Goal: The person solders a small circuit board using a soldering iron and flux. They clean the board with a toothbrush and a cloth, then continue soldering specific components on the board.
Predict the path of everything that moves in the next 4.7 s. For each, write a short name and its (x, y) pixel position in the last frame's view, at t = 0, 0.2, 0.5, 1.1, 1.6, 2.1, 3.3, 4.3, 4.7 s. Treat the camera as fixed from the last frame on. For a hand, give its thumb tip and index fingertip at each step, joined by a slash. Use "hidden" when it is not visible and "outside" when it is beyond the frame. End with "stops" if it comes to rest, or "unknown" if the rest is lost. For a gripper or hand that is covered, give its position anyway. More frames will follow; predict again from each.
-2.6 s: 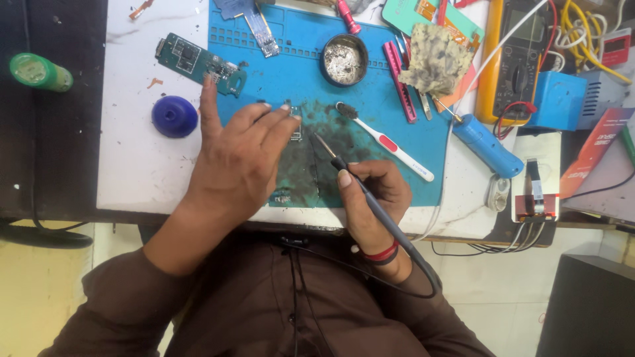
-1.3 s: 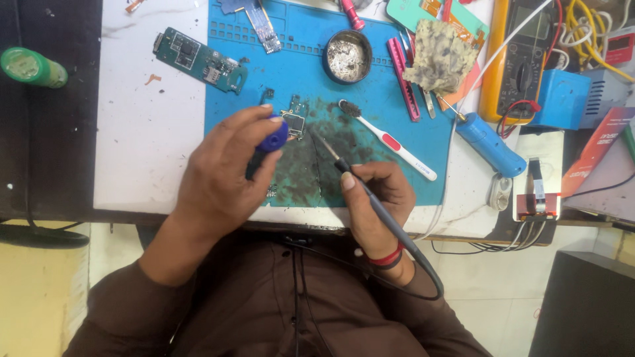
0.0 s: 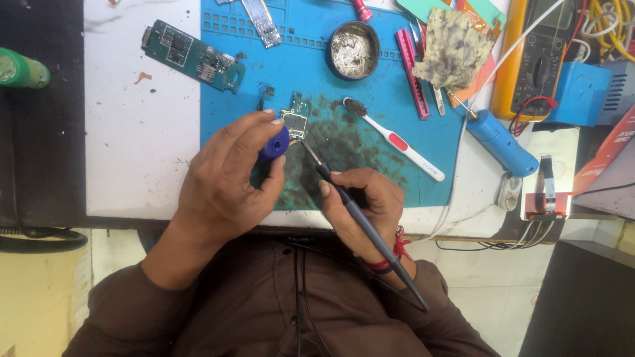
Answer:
round blue desoldering wick spool: (274, 143) (275, 146) (282, 157) (278, 165) stops
left hand: (282, 155)/(280, 119) (285, 160)/(278, 117) (299, 172)/(279, 121) (296, 175)/(285, 125) (299, 176)/(283, 133) stops

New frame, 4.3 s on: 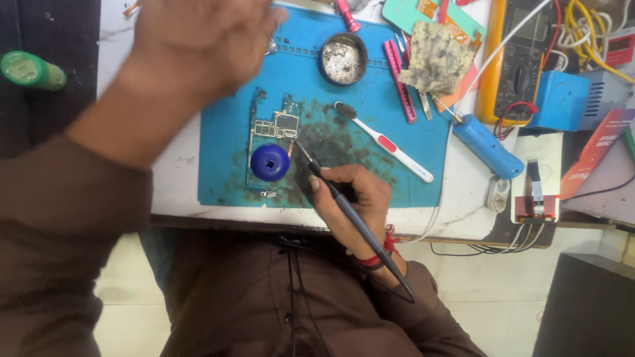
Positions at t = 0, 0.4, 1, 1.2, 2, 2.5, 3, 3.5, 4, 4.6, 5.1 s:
small green notched circuit board: (275, 132) (275, 132) (275, 132) (275, 132) (265, 124) (265, 124) (265, 124) (265, 126) (265, 127) (260, 125) (273, 125)

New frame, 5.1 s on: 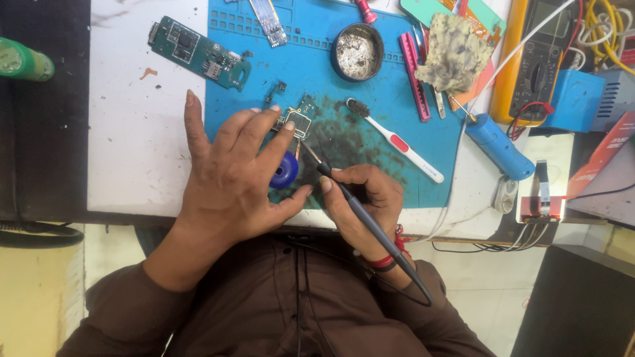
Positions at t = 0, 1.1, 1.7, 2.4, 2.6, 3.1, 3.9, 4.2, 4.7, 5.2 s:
grey soldering iron: (365, 219) (367, 219) (369, 218) (368, 219) (368, 218) (367, 219) (379, 221) (372, 217) (377, 221) (381, 220)
left hand: (310, 190)/(286, 128) (321, 175)/(297, 117) (297, 165)/(289, 128) (302, 163)/(294, 125) (304, 161)/(296, 123) (303, 162)/(296, 121) (295, 172)/(290, 129) (295, 172)/(290, 129) (295, 172)/(289, 128) (299, 189)/(285, 153)
right hand: (328, 181)/(337, 177) (329, 180)/(339, 176) (331, 179)/(341, 175) (330, 180)/(340, 176) (330, 181)/(340, 177) (329, 182)/(339, 178) (339, 185)/(348, 180) (332, 181)/(341, 176) (336, 183)/(345, 178) (340, 178)/(348, 174)

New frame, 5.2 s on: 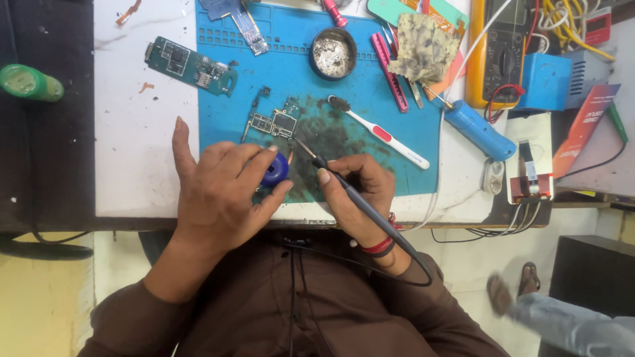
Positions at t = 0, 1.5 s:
grey soldering iron: (367, 208) (351, 205)
round blue desoldering wick spool: (273, 169) (188, 126)
left hand: (287, 184)/(272, 151) (272, 160)/(266, 134)
right hand: (326, 172)/(333, 168) (308, 177)/(316, 167)

